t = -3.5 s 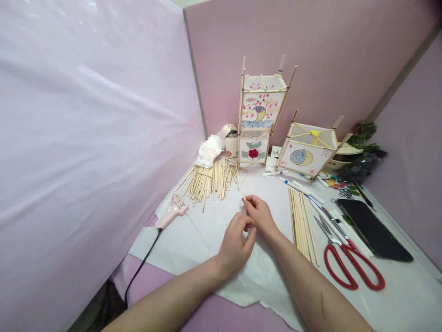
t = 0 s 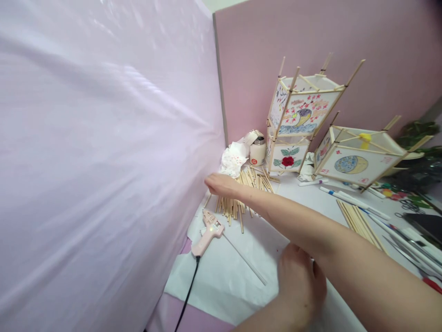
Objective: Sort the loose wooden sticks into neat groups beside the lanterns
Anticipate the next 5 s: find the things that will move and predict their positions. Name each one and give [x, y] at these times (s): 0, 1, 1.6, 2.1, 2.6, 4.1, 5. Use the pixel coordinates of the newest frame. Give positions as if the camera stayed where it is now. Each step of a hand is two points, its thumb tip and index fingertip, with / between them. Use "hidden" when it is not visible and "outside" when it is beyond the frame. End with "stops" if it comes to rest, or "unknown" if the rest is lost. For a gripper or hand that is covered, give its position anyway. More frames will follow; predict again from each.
left hand: [315, 264]/[323, 254] [314, 267]/[321, 263] stops
right hand: [211, 186]/[209, 186] [245, 175]/[243, 173] [227, 164]/[225, 157] [240, 188]/[238, 186] [221, 188]/[219, 185] [258, 206]/[247, 208] unknown

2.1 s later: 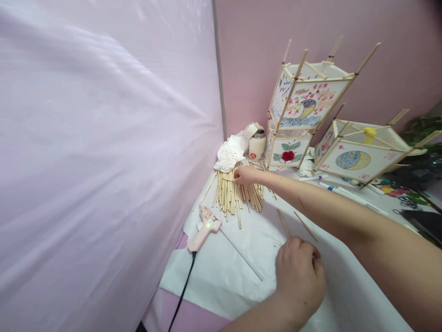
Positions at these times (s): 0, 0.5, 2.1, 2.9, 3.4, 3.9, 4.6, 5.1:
right hand: [238, 183]/[236, 181] [219, 183]/[216, 180] [256, 202]/[245, 203] unknown

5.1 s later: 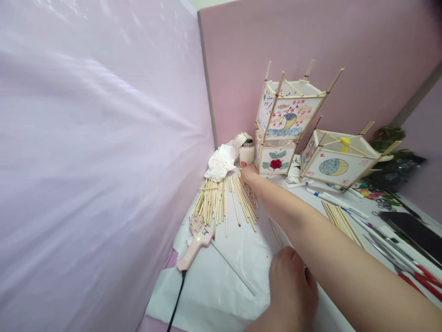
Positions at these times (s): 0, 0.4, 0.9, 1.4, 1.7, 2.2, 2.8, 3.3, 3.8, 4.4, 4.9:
short wooden stick: [303, 243] [303, 243] [303, 243] [303, 243] [296, 246] [294, 242] [287, 244] stops
short wooden stick: hidden hidden [263, 190] [293, 222] [295, 230] [292, 240] [290, 244] stops
short wooden stick: hidden hidden hidden hidden hidden hidden hidden [279, 187] [296, 246] stops
left hand: [305, 272]/[311, 268] [306, 272]/[310, 269] [302, 269]/[311, 269] [284, 254]/[281, 232] [293, 259]/[292, 235] [293, 258]/[294, 234] outside outside outside outside outside

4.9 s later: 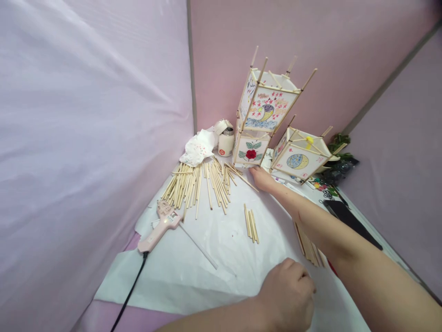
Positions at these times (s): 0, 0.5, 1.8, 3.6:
right hand: [255, 174]/[249, 170] [243, 177]/[246, 174] [264, 209]/[261, 205] unknown

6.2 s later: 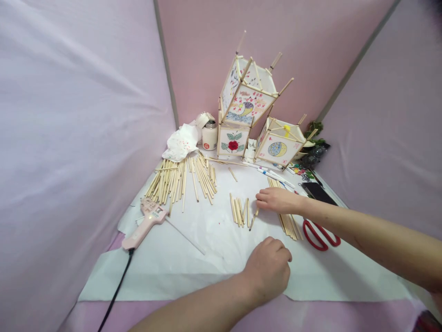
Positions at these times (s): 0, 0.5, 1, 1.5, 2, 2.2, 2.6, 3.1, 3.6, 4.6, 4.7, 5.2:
short stick with dark markings: [253, 220] [256, 219] [258, 223] [250, 217] [191, 188] [191, 188] [191, 188] [191, 188] [191, 188] [191, 188] [191, 188] hidden
short wooden stick: hidden [264, 216] [260, 215] [256, 214] [256, 214] [256, 214] [256, 214] [257, 216] [246, 211] hidden hidden hidden
short wooden stick: [233, 174] [233, 174] [233, 174] [233, 174] [232, 173] [232, 173] [249, 187] [254, 212] [244, 212] hidden hidden hidden
short wooden stick: hidden hidden hidden hidden hidden hidden hidden hidden hidden [215, 163] [217, 163] [228, 170]
left hand: [281, 263]/[289, 264] [281, 263]/[290, 264] [281, 263]/[290, 264] [282, 264]/[290, 264] [282, 265]/[289, 264] [284, 265]/[289, 263] [283, 265]/[289, 264] [282, 264]/[289, 265] [283, 266]/[289, 264] [288, 269]/[287, 266] [288, 270]/[288, 266] [285, 267]/[289, 265]
right hand: [260, 204]/[261, 205] [268, 214]/[261, 214] [261, 215]/[254, 216] [256, 210]/[253, 211] [221, 171]/[221, 170] [232, 173]/[233, 174] [251, 192]/[250, 191] [257, 214]/[253, 205] [248, 200]/[243, 195] [214, 158]/[213, 159] [215, 159]/[215, 160] [232, 177]/[233, 180]

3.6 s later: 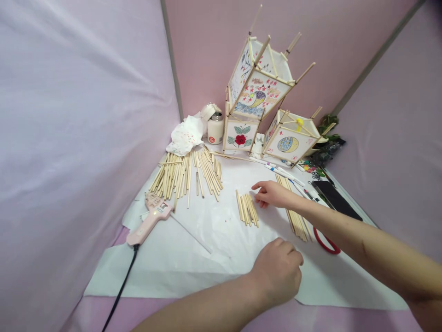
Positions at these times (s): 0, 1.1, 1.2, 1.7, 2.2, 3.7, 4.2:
short wooden stick: hidden [221, 158] [223, 158] [234, 166] [259, 211] stops
right hand: [255, 198]/[250, 193] [220, 153]/[219, 154] [221, 154]/[221, 154] [239, 173]/[240, 176] [265, 219]/[265, 218] [227, 161]/[228, 163] [263, 213]/[269, 219]

